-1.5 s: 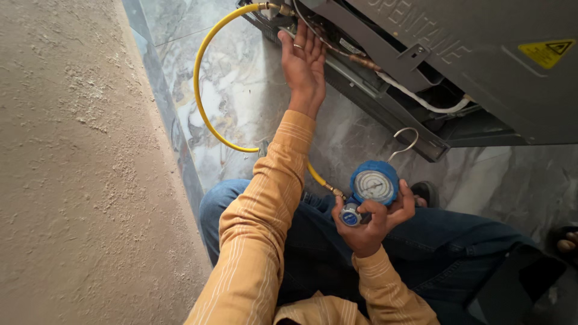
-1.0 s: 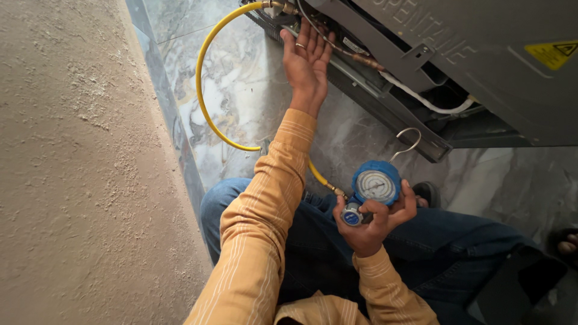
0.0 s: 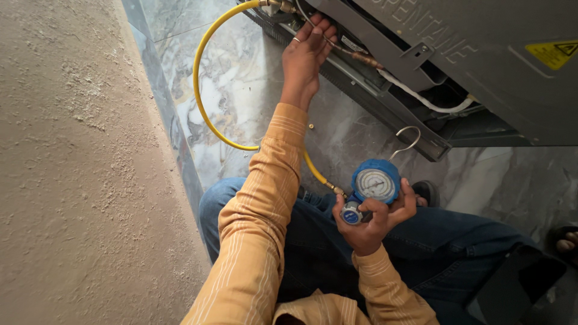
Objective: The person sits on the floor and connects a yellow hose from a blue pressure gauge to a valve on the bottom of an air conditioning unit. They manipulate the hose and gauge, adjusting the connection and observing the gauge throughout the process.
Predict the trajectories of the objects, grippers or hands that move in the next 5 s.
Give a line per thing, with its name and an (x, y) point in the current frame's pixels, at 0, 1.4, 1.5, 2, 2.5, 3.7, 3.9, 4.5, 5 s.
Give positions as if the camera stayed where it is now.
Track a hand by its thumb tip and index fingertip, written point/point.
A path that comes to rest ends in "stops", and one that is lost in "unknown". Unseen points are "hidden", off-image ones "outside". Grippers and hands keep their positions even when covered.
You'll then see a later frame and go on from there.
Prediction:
left hand: (316, 29)/(319, 17) (313, 53)/(313, 30) (319, 56)/(318, 27) (374, 82)/(368, 31) (294, 44)/(298, 27) (325, 48)/(331, 41) (327, 49)/(333, 42) (323, 50)/(327, 42) (311, 40)/(317, 35)
right hand: (340, 195)/(364, 204) (346, 203)/(371, 213) (345, 205)/(371, 214) (343, 202)/(367, 211) (342, 198)/(367, 208) (338, 193)/(362, 201) stops

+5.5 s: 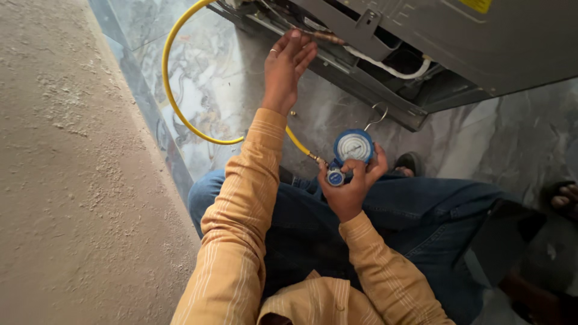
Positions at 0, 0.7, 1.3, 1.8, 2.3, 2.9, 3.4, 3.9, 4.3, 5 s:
blue pressure gauge with yellow hose: (353, 151) (354, 153) (372, 150) (381, 144) (370, 146) (389, 141) (402, 127) (371, 138) (366, 136) (358, 118)
left hand: (294, 36)/(298, 33) (318, 42)/(323, 35) (318, 44)/(325, 43) (317, 44)/(329, 39) (319, 38)/(328, 35) (322, 39)/(330, 39) (323, 40)/(331, 40) (323, 39)/(333, 40) (321, 39)/(332, 40) (318, 39)/(328, 37)
right hand: (322, 164)/(345, 166) (319, 165)/(341, 166) (342, 163)/(369, 166) (342, 162)/(372, 161) (332, 162)/(362, 160) (351, 149)/(381, 151) (366, 136)/(395, 139) (341, 150)/(367, 149) (330, 153)/(355, 145) (353, 138)/(364, 141)

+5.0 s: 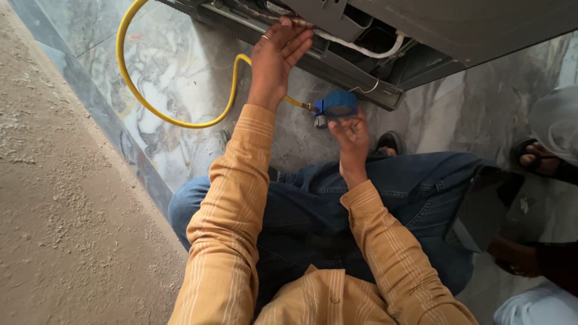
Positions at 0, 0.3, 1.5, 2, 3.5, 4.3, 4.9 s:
left hand: (285, 23)/(296, 20) (286, 23)/(297, 22) (270, 25)/(271, 18) (266, 21)/(271, 17) (211, 16)/(222, 8) (223, 16)/(233, 6) (223, 15)/(234, 4)
right hand: (334, 126)/(346, 127) (332, 126)/(345, 126) (339, 126)/(351, 124) (338, 125)/(348, 124) (294, 1)/(281, 8) (354, 59)/(343, 55) (347, 34)/(337, 39)

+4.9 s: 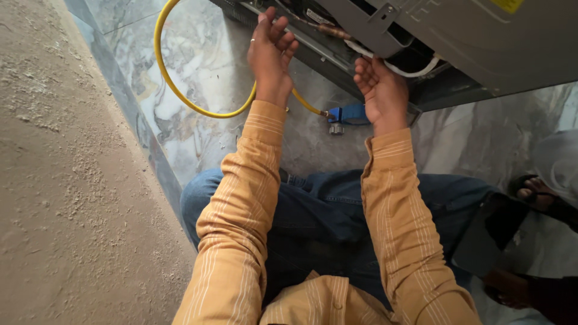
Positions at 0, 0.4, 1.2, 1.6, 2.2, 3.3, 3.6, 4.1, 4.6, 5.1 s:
left hand: (262, 19)/(273, 10) (263, 18)/(274, 10) (265, 17)/(278, 9) (266, 16)/(279, 8) (262, 16)/(277, 10) (263, 16)/(277, 13) (263, 16)/(277, 13) (269, 17)/(283, 13) (271, 19)/(283, 16) (275, 18)/(288, 15)
right hand: (378, 55)/(366, 58) (374, 56)/(370, 57) (366, 56)/(359, 67) (348, 43)/(340, 36) (346, 36)/(332, 38) (352, 50)/(340, 44) (356, 48)/(344, 41) (403, 82)/(402, 68) (408, 68)/(398, 59) (399, 66)/(395, 55)

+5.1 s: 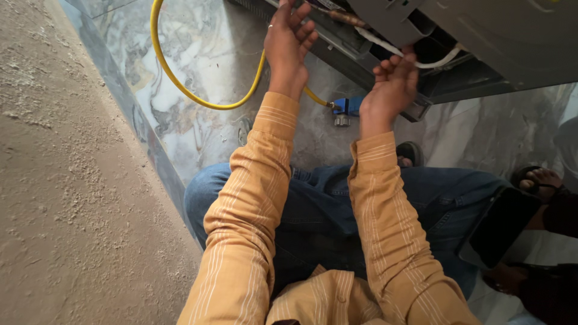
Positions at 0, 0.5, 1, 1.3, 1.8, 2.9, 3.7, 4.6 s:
left hand: (283, 3)/outside (282, 4)/outside (283, 2)/outside (282, 1)/outside (311, 2)/(326, 7) (349, 13)/(355, 19) (350, 13)/(356, 18) outside
right hand: (411, 59)/(407, 47) (386, 43)/(382, 45) (376, 41)/(373, 45) (357, 58)/(354, 49) (346, 42)/(338, 39) (321, 124)/(316, 122) (317, 127)/(315, 127) (314, 129)/(310, 129)

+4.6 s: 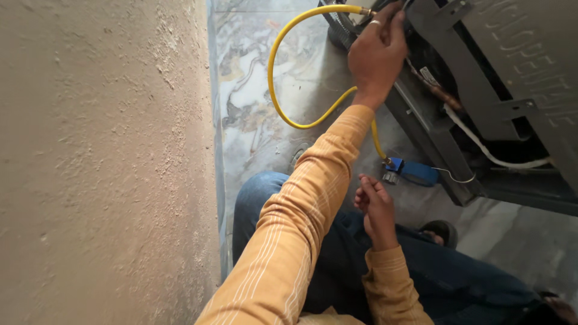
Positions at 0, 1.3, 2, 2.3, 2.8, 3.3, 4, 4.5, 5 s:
left hand: (399, 14)/(397, 3) (413, 2)/(420, 2) outside outside (403, 25)/(401, 17) (393, 85)/(390, 74) outside outside outside
right hand: (366, 180)/(360, 178) (371, 185)/(365, 184) (380, 190)/(373, 187) (382, 192)/(375, 189) (385, 192)/(378, 188) (381, 178)/(397, 176) (383, 171)/(395, 170) (385, 173)/(397, 172) (384, 174)/(391, 170)

